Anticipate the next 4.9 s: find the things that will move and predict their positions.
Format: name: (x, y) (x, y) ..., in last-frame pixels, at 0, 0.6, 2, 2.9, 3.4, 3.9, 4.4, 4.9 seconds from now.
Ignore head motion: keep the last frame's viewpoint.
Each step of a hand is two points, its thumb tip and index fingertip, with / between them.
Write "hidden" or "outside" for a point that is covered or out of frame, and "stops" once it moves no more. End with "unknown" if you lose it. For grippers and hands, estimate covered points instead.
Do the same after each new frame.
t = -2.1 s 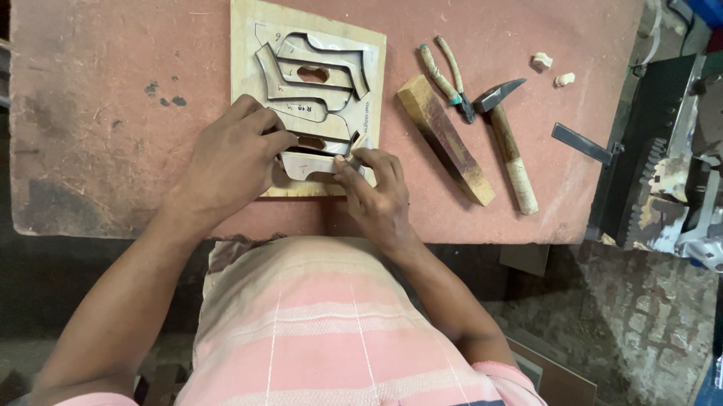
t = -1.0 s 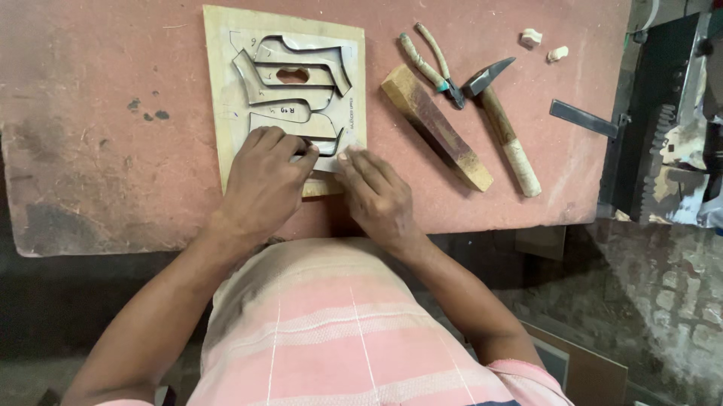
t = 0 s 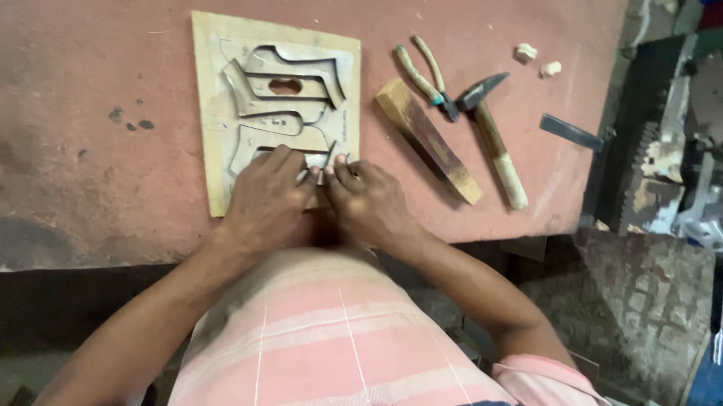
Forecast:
plywood cutting die board: (280, 115) (280, 115) (201, 107) (240, 125) stops
long wooden block: (428, 142) (504, 130) (431, 197) (431, 197) (431, 197) (430, 188) (500, 274) (410, 314)
long bent steel strip: (319, 180) (328, 182) (296, 122) (322, 135) (316, 139) stops
short bent steel strip: hidden (382, 233) (380, 234) (301, 178) (295, 177) hidden hidden hidden
left hand: (310, 185)/(310, 176) (306, 193)/(310, 181) (288, 160)/(289, 152) (320, 148)/(309, 128) (288, 187)/(299, 168) (282, 179)/(295, 175) (287, 178)/(294, 173) (280, 181)/(290, 178)
right hand: (335, 193)/(332, 171) (497, 158)/(479, 142) (384, 236)/(387, 218) (315, 195)/(305, 185) (313, 197)/(300, 184) (401, 180)/(426, 157) (502, 232)/(484, 208) (376, 230)/(381, 212)

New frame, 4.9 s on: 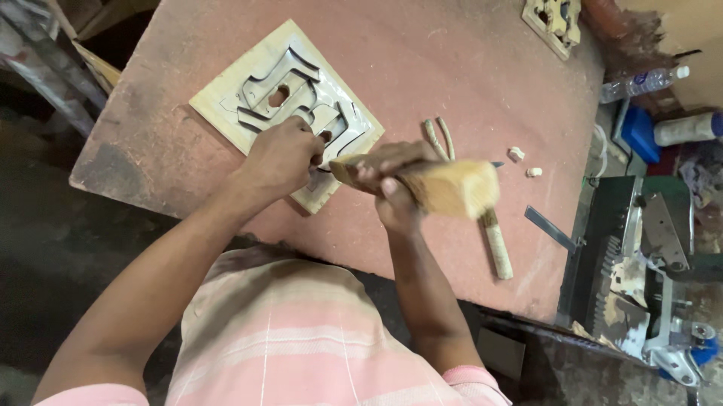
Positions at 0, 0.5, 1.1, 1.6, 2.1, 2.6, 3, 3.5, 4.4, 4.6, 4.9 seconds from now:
long wooden block: (415, 180) (429, 112) (421, 90) (412, 102) (436, 112) (435, 116) (499, 146) (517, 106) (481, 51) (458, 58) (490, 113)
left hand: (305, 163)/(313, 163) (309, 164)/(315, 162) (315, 166)/(315, 165) (317, 161)/(314, 165) (279, 200)/(289, 182) (297, 204)/(299, 188) (294, 203)/(297, 189) (293, 204)/(296, 189) (300, 212)/(300, 191) stops
right hand: (385, 176)/(391, 163) (415, 122)/(420, 109) (389, 98)/(402, 81) (383, 118)/(392, 101) (400, 139)/(413, 114) (417, 142)/(435, 116) (508, 172)/(513, 156) (513, 127)/(534, 112) (453, 67)/(456, 58) (468, 79)/(472, 54) (465, 145)/(470, 126)

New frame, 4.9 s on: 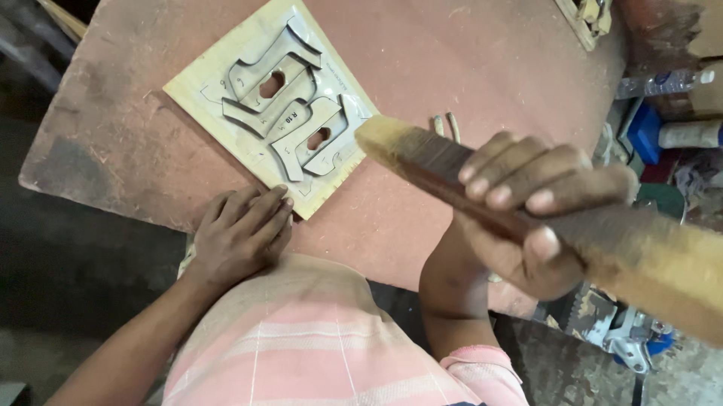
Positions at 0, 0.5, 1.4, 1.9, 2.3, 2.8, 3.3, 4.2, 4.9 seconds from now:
plywood cutting die board: (278, 105) (278, 105) (270, 104) (275, 91) (273, 83) (274, 77) (274, 77) (274, 77) (261, 43)
long wooden block: (537, 214) (527, 260) (447, 98) stops
wooden-handled hammer: hidden hidden (481, 233) (404, 208) (358, 179) (438, 217) (435, 207) (341, 178) (384, 175)
long bent steel strip: (329, 147) (329, 147) (317, 152) (315, 140) (309, 134) (312, 130) (312, 130) hidden (253, 97)
left hand: (286, 220)/(287, 202) (287, 216)/(290, 199) (292, 215)/(287, 158) (282, 202)/(283, 141) (285, 194)/(287, 148) (285, 193)/(287, 148) (283, 190)/(284, 143) (287, 192)/(272, 124) (236, 144)/(247, 94)
right hand: (487, 207)/(499, 190) (496, 270)/(501, 235) (477, 254)/(489, 261) (393, 244)/(391, 236) (366, 228)/(364, 231) (404, 249)/(391, 249) (404, 227)/(394, 223) (350, 222)/(356, 228) (384, 210)/(378, 212)

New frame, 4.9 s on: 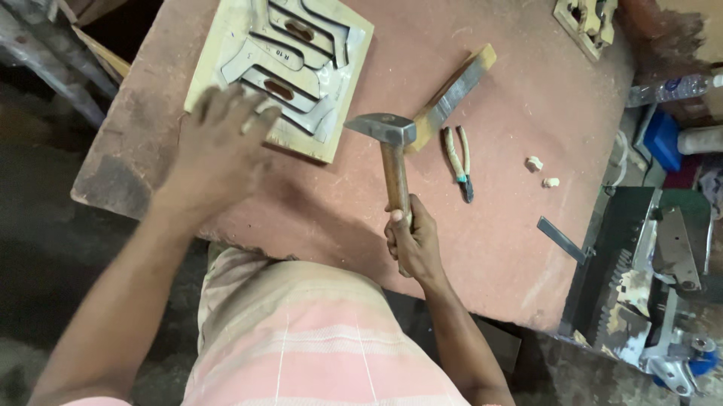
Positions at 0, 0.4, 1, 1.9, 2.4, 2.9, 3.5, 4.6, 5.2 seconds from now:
plywood cutting die board: (282, 56) (282, 59) (282, 59) (317, 84) (319, 83) (319, 83) (319, 83) (319, 83) (315, 95)
wooden-handled hammer: (395, 180) (385, 153) (368, 165) (391, 174) (448, 203) (365, 152) (428, 172) (357, 159) (344, 146)
long bent steel strip: (275, 105) (283, 110) (283, 110) (344, 131) stops
left hand: (258, 150)/(269, 103) (276, 152)/(273, 108) (275, 151)/(271, 106) (307, 182)/(299, 137) (309, 187)/(303, 145) (302, 191)/(299, 147) (305, 187)/(297, 149) (298, 185)/(299, 174) (246, 155)/(257, 141)
right hand: (397, 209)/(391, 213) (380, 182)/(380, 190) (367, 194)/(373, 203) (385, 212)/(378, 213) (400, 214)/(398, 210) (371, 204)/(374, 206) (410, 199)/(396, 202) (360, 196)/(363, 203) (352, 186)/(352, 191)

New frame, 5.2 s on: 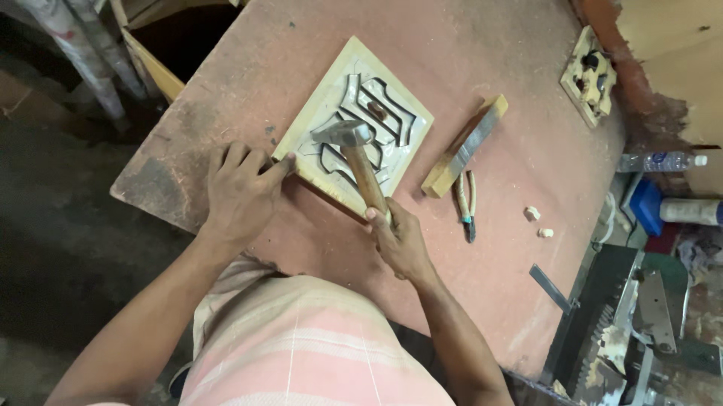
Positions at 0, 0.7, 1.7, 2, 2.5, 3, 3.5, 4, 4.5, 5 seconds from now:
plywood cutting die board: (354, 129) (352, 125) (347, 131) (327, 141) (335, 165) (351, 163) (335, 172) (332, 179) stops
wooden-handled hammer: (364, 177) (395, 162) (451, 269) stops
cutting pliers with wrapped handles: (467, 209) (467, 209) (467, 209) (462, 204) (506, 183) (431, 148) (405, 142) (404, 150) (426, 176) (436, 226)
long bent steel strip: (372, 162) (372, 162) (341, 170) (335, 187) (373, 205) (381, 202) (363, 209) (362, 215) stops
short bent steel strip: hidden hidden hidden hidden hidden (347, 199) (332, 206) (327, 212) stops
left hand: (281, 171)/(294, 160) (278, 167)/(292, 152) (326, 213)/(337, 141) (339, 228)/(316, 157) (354, 252)/(353, 202) (304, 203)/(311, 142) (304, 204)/(314, 153) (303, 206)/(315, 158) stops
right hand: (370, 213)/(367, 219) (392, 199)/(390, 206) (460, 254)/(476, 241) (443, 213)/(459, 189) (523, 180)/(523, 169) (473, 178)/(454, 152) (443, 154)/(438, 148) (448, 141)/(442, 136) (455, 177)/(478, 156) (442, 205)/(483, 201)

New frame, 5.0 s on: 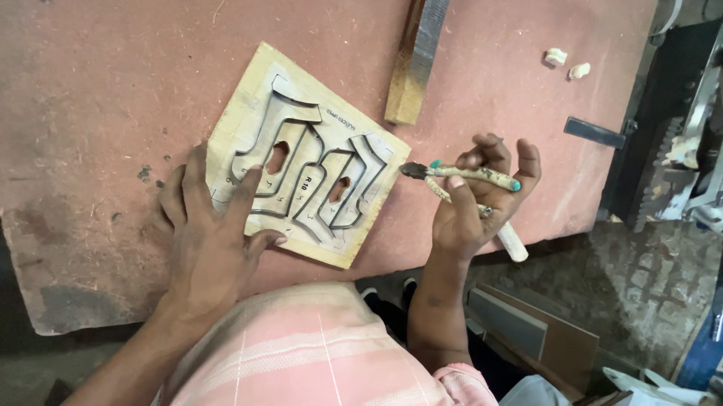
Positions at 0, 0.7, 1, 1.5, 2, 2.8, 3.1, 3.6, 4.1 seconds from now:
plywood cutting die board: (303, 160) (333, 177) (336, 177) (336, 177) (354, 182) (325, 151) stops
long wooden block: (418, 51) (418, 51) (418, 51) (418, 51) (451, 81) outside (559, 225) (659, 218) (521, 66)
cutting pliers with wrapped handles: (454, 183) (406, 196) (396, 194) (407, 194) (496, 186) (496, 186) hidden hidden hidden
long bent steel strip: (356, 196) hidden hidden hidden (402, 206) (387, 168) stops
short bent steel strip: (310, 229) (354, 235) (356, 237) (356, 237) (368, 247) (359, 216) (362, 208) stops
left hand: (281, 241)/(260, 177) (311, 263)/(291, 207) (314, 261)/(292, 205) (315, 263)/(296, 204) (316, 253)/(285, 200) (315, 248)/(270, 199) (316, 247)/(271, 199) stops
right hand: (454, 173)/(516, 145) (490, 230)/(469, 187) (454, 227)/(460, 182) (419, 192)/(459, 185) (427, 64)/(472, 52) outside (502, 189)/(529, 176) (563, 185)/(589, 164) (514, 46)/(523, 28)

